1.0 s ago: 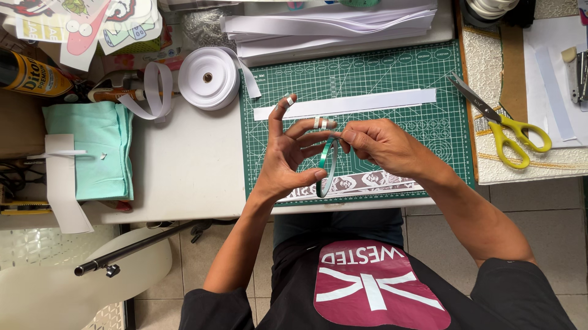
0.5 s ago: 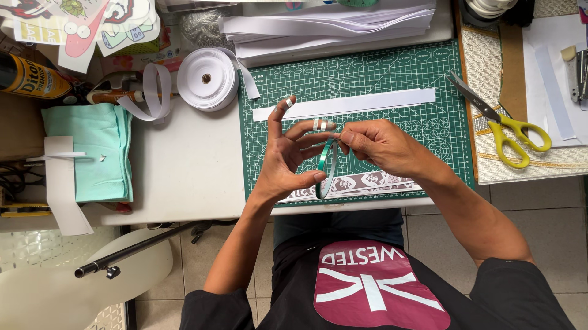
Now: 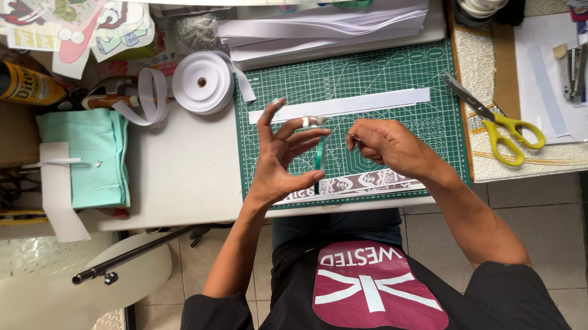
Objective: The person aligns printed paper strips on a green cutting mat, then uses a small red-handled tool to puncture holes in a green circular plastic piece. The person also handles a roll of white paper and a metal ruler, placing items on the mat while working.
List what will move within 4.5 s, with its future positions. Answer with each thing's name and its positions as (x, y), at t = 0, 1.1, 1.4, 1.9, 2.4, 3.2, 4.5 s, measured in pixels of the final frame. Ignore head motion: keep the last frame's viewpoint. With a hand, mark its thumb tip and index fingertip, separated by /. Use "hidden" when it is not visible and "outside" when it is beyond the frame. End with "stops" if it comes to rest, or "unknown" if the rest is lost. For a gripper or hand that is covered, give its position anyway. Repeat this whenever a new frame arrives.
green tape ring: (320, 165) (358, 139) stops
small red-handled snips: (356, 139) (368, 166) (386, 123) (378, 124) stops
left hand: (323, 173)/(280, 99) (314, 149)/(263, 96) (306, 139)/(266, 96) (218, 81)/(200, 55) (186, 41)/(175, 11) (196, 65)/(217, 27) (181, 17)/(213, 8)
right hand: (358, 129)/(352, 151) (371, 172)/(364, 156) (377, 131)/(383, 111) (376, 115)/(381, 101) (292, 63)/(287, 60) outside outside

